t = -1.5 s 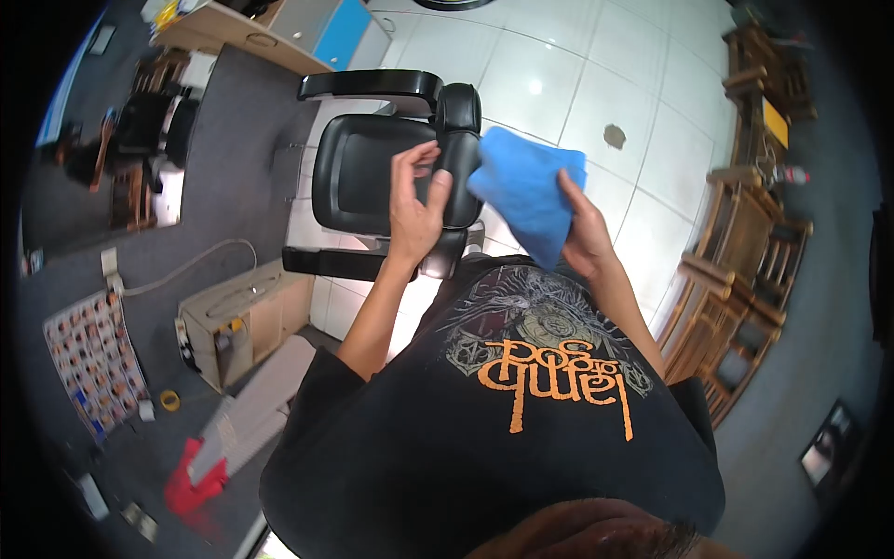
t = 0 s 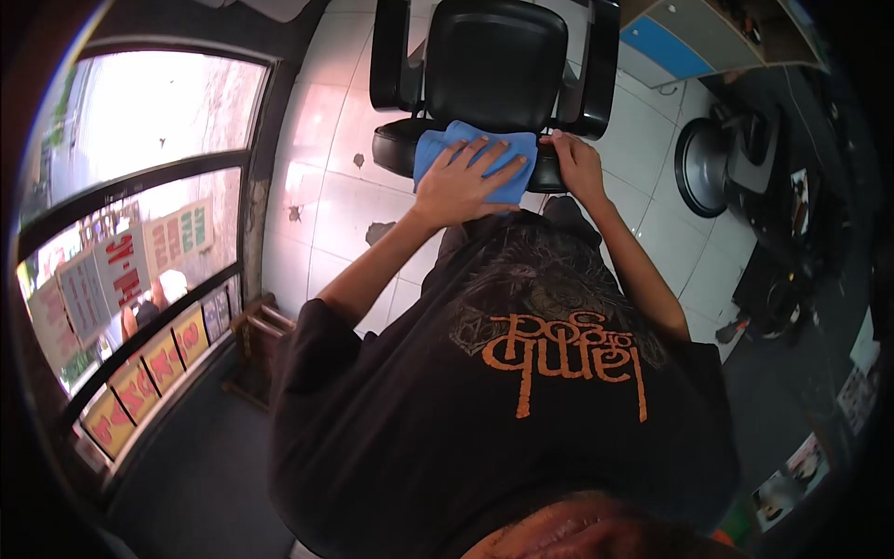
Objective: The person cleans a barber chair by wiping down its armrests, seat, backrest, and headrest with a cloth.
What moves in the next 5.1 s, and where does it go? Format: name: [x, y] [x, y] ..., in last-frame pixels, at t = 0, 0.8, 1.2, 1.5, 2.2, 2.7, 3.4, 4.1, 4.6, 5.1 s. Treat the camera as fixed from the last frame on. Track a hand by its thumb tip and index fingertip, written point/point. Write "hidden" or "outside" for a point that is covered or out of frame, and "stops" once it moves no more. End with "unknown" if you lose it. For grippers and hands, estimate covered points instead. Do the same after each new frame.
blue cleaning cloth: [478, 159] [461, 173] [414, 163] [437, 181] [407, 171] [396, 172] [366, 122] [391, 157] [356, 135] [454, 169]
left hand: [514, 208]/[522, 158] [422, 176]/[409, 172] [391, 160]/[411, 138] [424, 184]/[437, 156] [430, 176]/[406, 164] [405, 153]/[387, 151] [368, 121]/[355, 118] [417, 166]/[394, 151] [338, 125]/[346, 133] [492, 193]/[468, 162]
right hand: [558, 132]/[547, 141] [532, 152]/[520, 146] [517, 156]/[505, 148] [513, 156]/[502, 148] [481, 202]/[455, 140] [478, 203]/[450, 140] [478, 200]/[451, 137] [480, 201]/[454, 138] [478, 200]/[453, 137] [499, 187]/[466, 146]

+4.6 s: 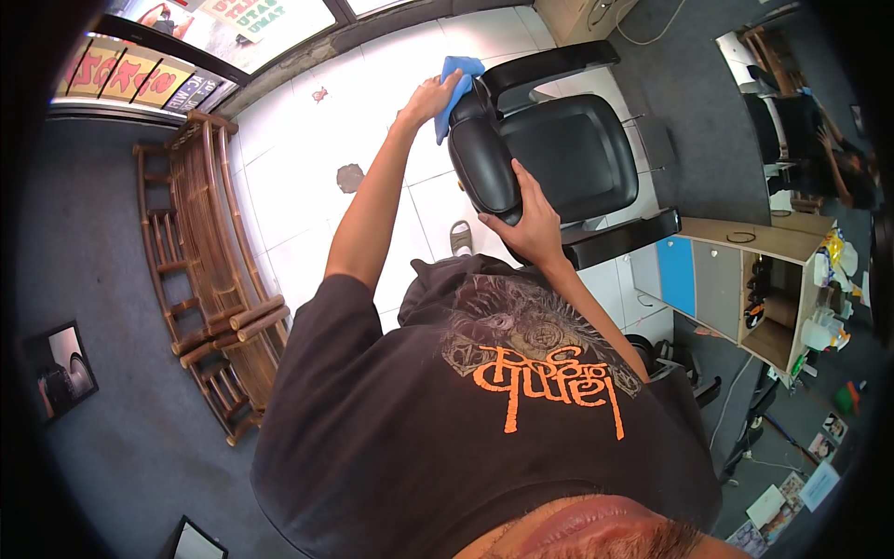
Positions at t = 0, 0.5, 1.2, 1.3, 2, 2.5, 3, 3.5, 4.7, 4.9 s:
blue cleaning cloth: [455, 89] [498, 178] [500, 198] [496, 183] [467, 199] [449, 155] [443, 130] [475, 146] [509, 200] [502, 199]
left hand: [459, 69]/[449, 81] [501, 222]/[513, 185] [508, 240]/[521, 208] [505, 225]/[513, 192] [451, 198]/[478, 200] [431, 149]/[463, 148] [426, 127]/[455, 128] [478, 157]/[471, 131] [529, 239]/[529, 196] [516, 242]/[514, 198]
right hand: [485, 216]/[520, 161] [502, 227]/[515, 178] [532, 201]/[532, 177] [534, 202]/[533, 182] [531, 192]/[523, 177] [530, 188]/[522, 174] [528, 189]/[520, 174] [529, 187]/[521, 176] [566, 197]/[551, 189] [568, 191]/[560, 173]

